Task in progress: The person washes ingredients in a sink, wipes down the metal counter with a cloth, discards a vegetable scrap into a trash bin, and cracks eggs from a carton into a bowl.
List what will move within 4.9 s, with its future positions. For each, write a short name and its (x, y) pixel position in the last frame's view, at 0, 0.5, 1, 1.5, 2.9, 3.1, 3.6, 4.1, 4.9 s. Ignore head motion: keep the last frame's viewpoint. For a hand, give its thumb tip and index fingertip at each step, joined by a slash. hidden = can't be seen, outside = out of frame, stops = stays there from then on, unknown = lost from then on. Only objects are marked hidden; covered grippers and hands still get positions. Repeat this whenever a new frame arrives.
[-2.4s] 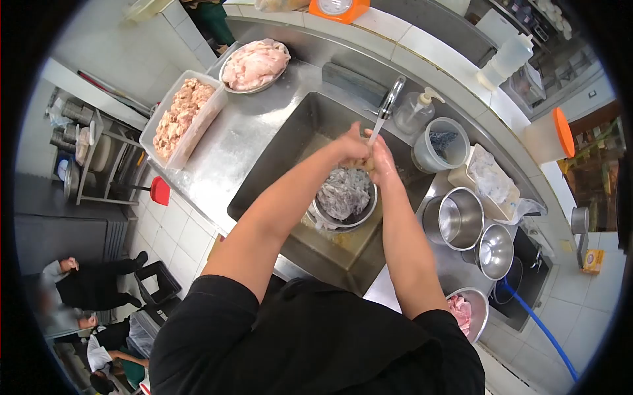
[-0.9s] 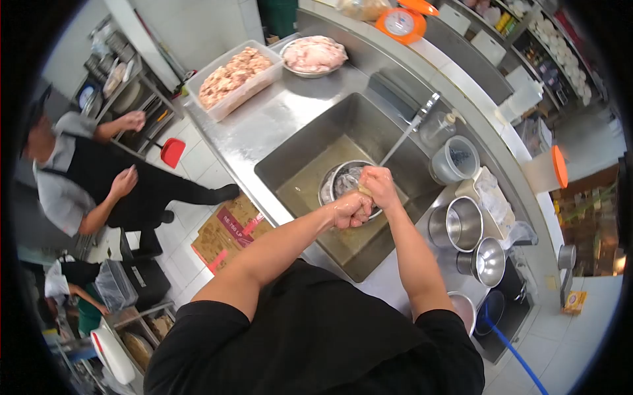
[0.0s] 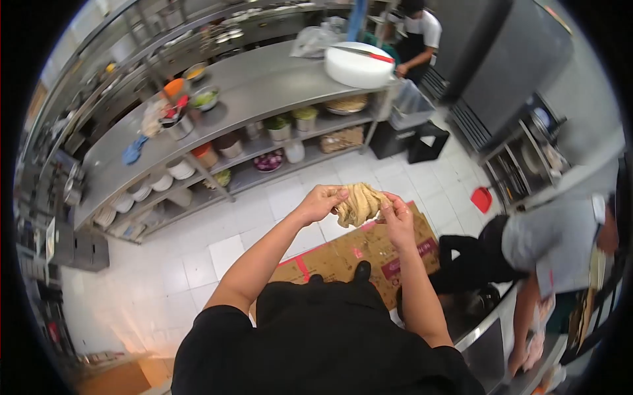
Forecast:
yellow cloth: (360, 203) (320, 155) (307, 127) (283, 87) (278, 88) (252, 89) (207, 101) (229, 61) (200, 96)
left hand: (347, 192)/(350, 193) (279, 143)/(279, 138) (308, 117)/(305, 102) (261, 68)/(259, 69) (233, 103)/(229, 100) (208, 118)/(204, 117) (203, 107)/(205, 112) (204, 116)/(205, 120) (209, 119)/(212, 121)
right hand: (385, 203)/(382, 195) (352, 132)/(350, 125) (287, 100)/(284, 97) (308, 54)/(309, 49) (274, 83)/(269, 78) (243, 81)/(238, 80) (205, 91)/(198, 93) (213, 67)/(217, 63) (200, 89)/(195, 89)

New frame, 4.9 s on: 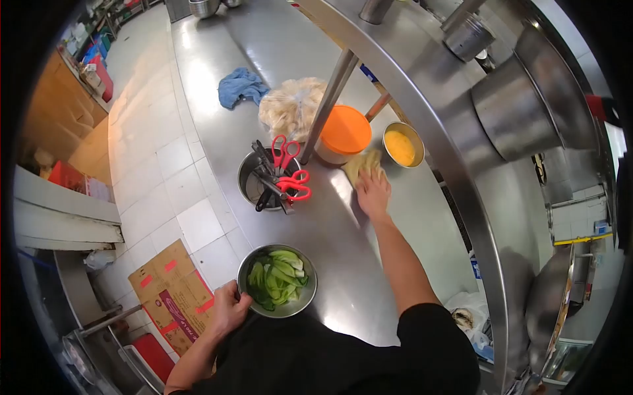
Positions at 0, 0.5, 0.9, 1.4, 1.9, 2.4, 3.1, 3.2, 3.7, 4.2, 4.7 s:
yellow cloth: (363, 166) (454, 274) (295, 286) outside (299, 240) outside (360, 301) (360, 301) (360, 301) (360, 301) hidden
steel bowl of green vegetables: (277, 281) (299, 289) (344, 225) (334, 201) (334, 201) (334, 201) (334, 201) (334, 201) hidden hidden hidden
left hand: (247, 292)/(246, 294) (268, 302)/(270, 301) (318, 239)/(322, 237) (313, 284)/(310, 277) (297, 293)/(306, 272) outside outside outside (280, 360)/(286, 351) outside outside
right hand: (357, 188)/(357, 173) (443, 258)/(448, 258) (310, 319)/(312, 305) outside (317, 379)/(327, 374) (242, 392)/(243, 391) outside outside (197, 387)/(193, 384) outside outside

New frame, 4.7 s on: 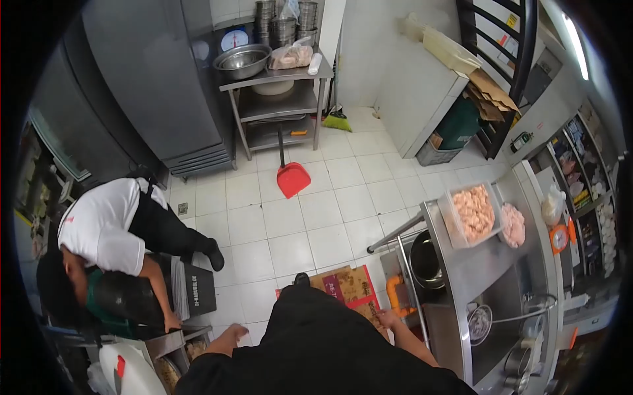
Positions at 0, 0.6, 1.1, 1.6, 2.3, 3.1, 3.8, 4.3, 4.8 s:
short stack of steel pots: (285, 35) (285, 35) (285, 35) (284, 28) (266, 33) stops
tall stack of steel pots: (308, 17) (308, 17) (308, 17) (308, 17) (305, 18) (316, 28) (317, 25) (313, 6) (300, 26)
single steel pot: (307, 38) (307, 38) (307, 38) (307, 38) (307, 38) (317, 47) (314, 40) stops
left hand: (250, 330)/(247, 332) (302, 195)/(296, 196) (312, 132)/(308, 134) (299, 18)/(296, 14) (299, 21)/(298, 17) (310, 29)/(311, 37) (312, 23)/(308, 33) (303, 3)/(296, 11) (295, 22)/(292, 29)
right hand: (376, 314)/(376, 315) (377, 243)/(377, 245) (379, 118)/(377, 119) (360, 84)/(359, 86) (313, 30)/(316, 31) (322, 32)/(320, 33) (320, 20)/(315, 24) (320, 6)/(316, 12) (313, 21)/(311, 27)

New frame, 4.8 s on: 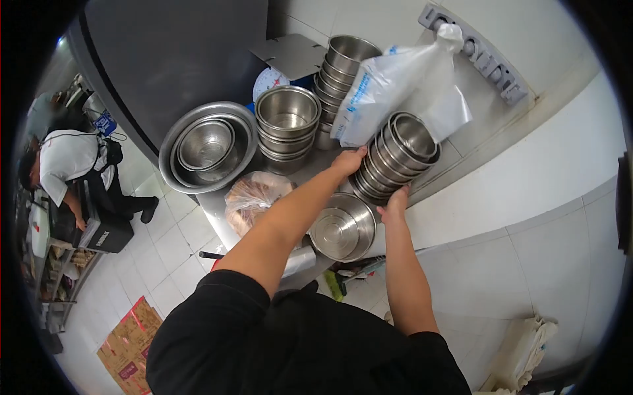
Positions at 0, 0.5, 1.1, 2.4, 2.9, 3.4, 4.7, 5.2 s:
single steel pot: (342, 227) (342, 228) (203, 301) (58, 305) (32, 246) (46, 203) (34, 252) (36, 248)
left hand: (367, 148)/(358, 154) (265, 262)/(263, 256) (170, 351)/(164, 342) (141, 377)/(145, 378) (81, 347)/(83, 347) (71, 320)/(72, 320) (64, 317)/(67, 319) (69, 327)/(71, 329)
right hand: (407, 182)/(401, 185) (340, 268)/(357, 246) (225, 344)/(224, 340) (52, 304)/(53, 298) unknown

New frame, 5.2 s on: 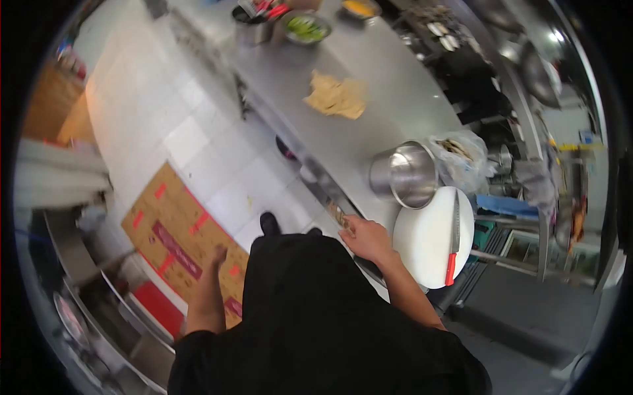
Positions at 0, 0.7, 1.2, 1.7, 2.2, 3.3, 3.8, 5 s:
stacked cardboard egg trays: (339, 214) (339, 214) (339, 214) (352, 217) (356, 219) (358, 216) (344, 224) (280, 274)
left hand: (228, 248)/(228, 252) (269, 270)/(265, 270) (305, 273)/(302, 272) (294, 264)/(292, 262) (342, 200)/(341, 198) (350, 195)/(345, 194) (330, 212)/(324, 212) (238, 313)/(246, 293)
right hand: (344, 233)/(350, 218) (349, 262)/(351, 260) (354, 240)/(358, 247) (366, 234)/(365, 230) (368, 229)/(365, 227) (371, 226)/(371, 225) (364, 240)/(362, 238) (335, 295)/(332, 266)

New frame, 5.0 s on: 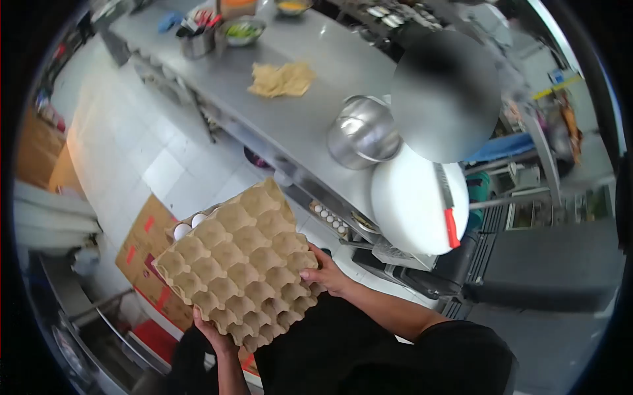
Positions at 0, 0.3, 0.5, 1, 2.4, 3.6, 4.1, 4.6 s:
single steel pot: (364, 132) (364, 132) (364, 132) (364, 132) (517, 239) (472, 204) stops
stacked cardboard egg trays: (240, 265) (286, 226) (298, 204) (256, 146) (308, 113) stops
red-handled knife: (447, 204) (447, 204) (447, 204) (447, 204) (462, 195) (399, 119) (387, 135) (473, 189)
black trash bin lid: (445, 272) (445, 272) (445, 272) (445, 272) (445, 272) (445, 272) (445, 272) (440, 260)
left hand: (194, 311)/(206, 290) (202, 270)/(227, 247) (218, 247)/(243, 225) (189, 161)/(213, 162) (466, 221)/(478, 216) (394, 147)/(386, 119) (382, 148)/(377, 126) (456, 255)/(465, 246)
right hand: (301, 274)/(297, 244) (373, 265)/(369, 228) (386, 236)/(378, 207) (332, 151)/(324, 146) (517, 269)/(508, 270) (460, 249)/(446, 255) (455, 263)/(450, 269) (434, 281)/(435, 279)

